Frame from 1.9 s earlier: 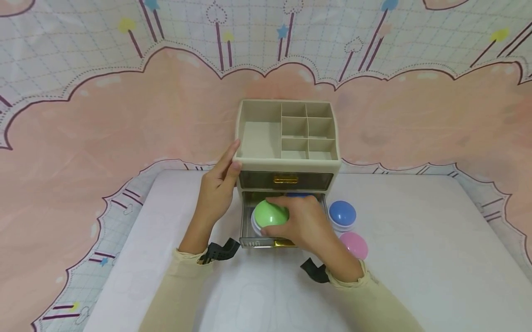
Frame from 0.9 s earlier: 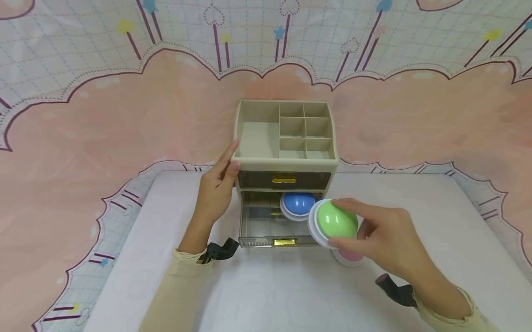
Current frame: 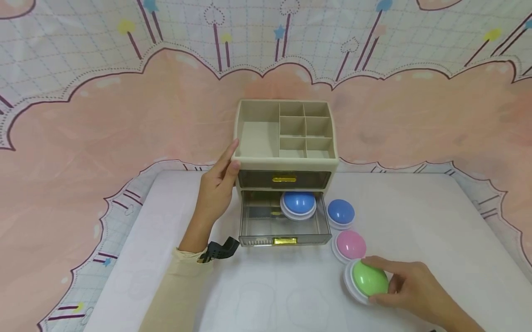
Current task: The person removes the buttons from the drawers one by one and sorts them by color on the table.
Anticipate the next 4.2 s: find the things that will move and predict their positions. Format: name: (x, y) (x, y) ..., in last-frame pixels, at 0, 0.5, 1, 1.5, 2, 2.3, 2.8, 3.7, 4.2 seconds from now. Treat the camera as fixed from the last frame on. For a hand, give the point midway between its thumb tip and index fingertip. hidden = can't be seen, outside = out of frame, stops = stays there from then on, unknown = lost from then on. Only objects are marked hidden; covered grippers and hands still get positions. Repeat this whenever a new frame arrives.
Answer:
blue dome button: (298, 204) (298, 204) (298, 204) (298, 204) (298, 204) (298, 204) (298, 205) (295, 210) (293, 214)
right hand: (359, 279) (354, 284) (351, 285) (352, 286) (344, 239) (321, 218) (293, 209) (285, 212) (284, 213)

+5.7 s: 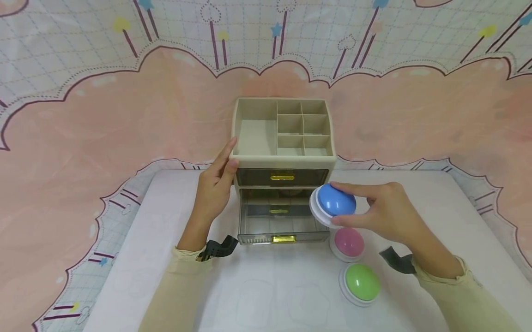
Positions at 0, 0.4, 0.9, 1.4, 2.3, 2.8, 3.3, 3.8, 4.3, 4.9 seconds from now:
blue dome button: (333, 203) (357, 199) (375, 198) (374, 206) (370, 210) stops
right hand: (327, 204) (350, 200) (368, 196) (364, 202) (359, 209) (360, 209) (352, 204) (330, 219) (312, 231) (307, 221)

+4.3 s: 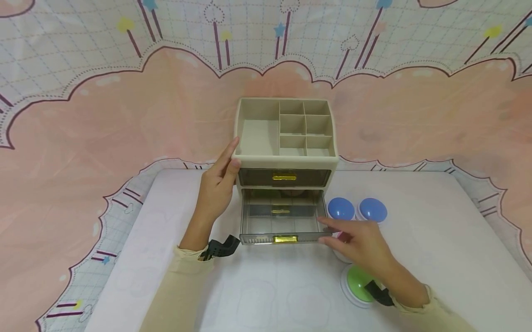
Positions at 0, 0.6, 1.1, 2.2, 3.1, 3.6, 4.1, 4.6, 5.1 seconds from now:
clear drawer with gold handle: (285, 226) (283, 218) (282, 209) (281, 208) (280, 199) (281, 196) stops
right hand: (313, 232) (309, 221) (307, 208) (274, 217) (276, 202) (276, 199) (273, 213) stops

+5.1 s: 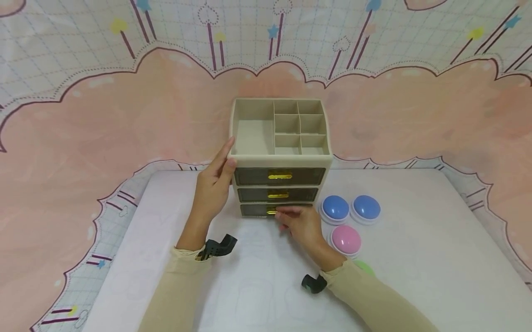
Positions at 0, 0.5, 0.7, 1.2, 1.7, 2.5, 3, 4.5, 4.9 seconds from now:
green dome button: hidden (263, 225) (263, 225) (263, 225) (263, 225) (260, 233) (261, 233) (352, 225) (387, 241)
clear drawer with gold handle: (275, 211) (276, 223) (277, 229) (280, 237) stops
right hand: (270, 213) (271, 233) (271, 243) (275, 258) (274, 258) (249, 232) (249, 232) (339, 226) (370, 241)

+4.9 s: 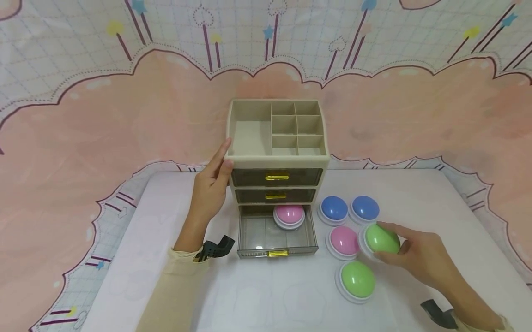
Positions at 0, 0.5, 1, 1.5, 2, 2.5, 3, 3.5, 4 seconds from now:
green dome button: (380, 241) (394, 264) (393, 272) stops
pink dome button: (288, 216) (288, 216) (288, 216) (288, 216) (288, 216) (288, 216) (286, 216) (284, 222) (280, 229)
right hand: (369, 242) (383, 264) (381, 272) (381, 266) (321, 234) (281, 219) (275, 218) (276, 224) (269, 229)

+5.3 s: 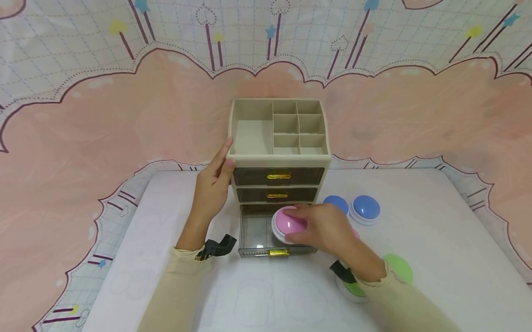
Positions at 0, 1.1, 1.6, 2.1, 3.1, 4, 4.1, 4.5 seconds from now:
pink dome button: (289, 224) (384, 228) (379, 237) (377, 236) (380, 236) (379, 236) (378, 237) hidden
right hand: (280, 225) (373, 227) (370, 233) (368, 232) (372, 235) (372, 233) (368, 230) (335, 229)

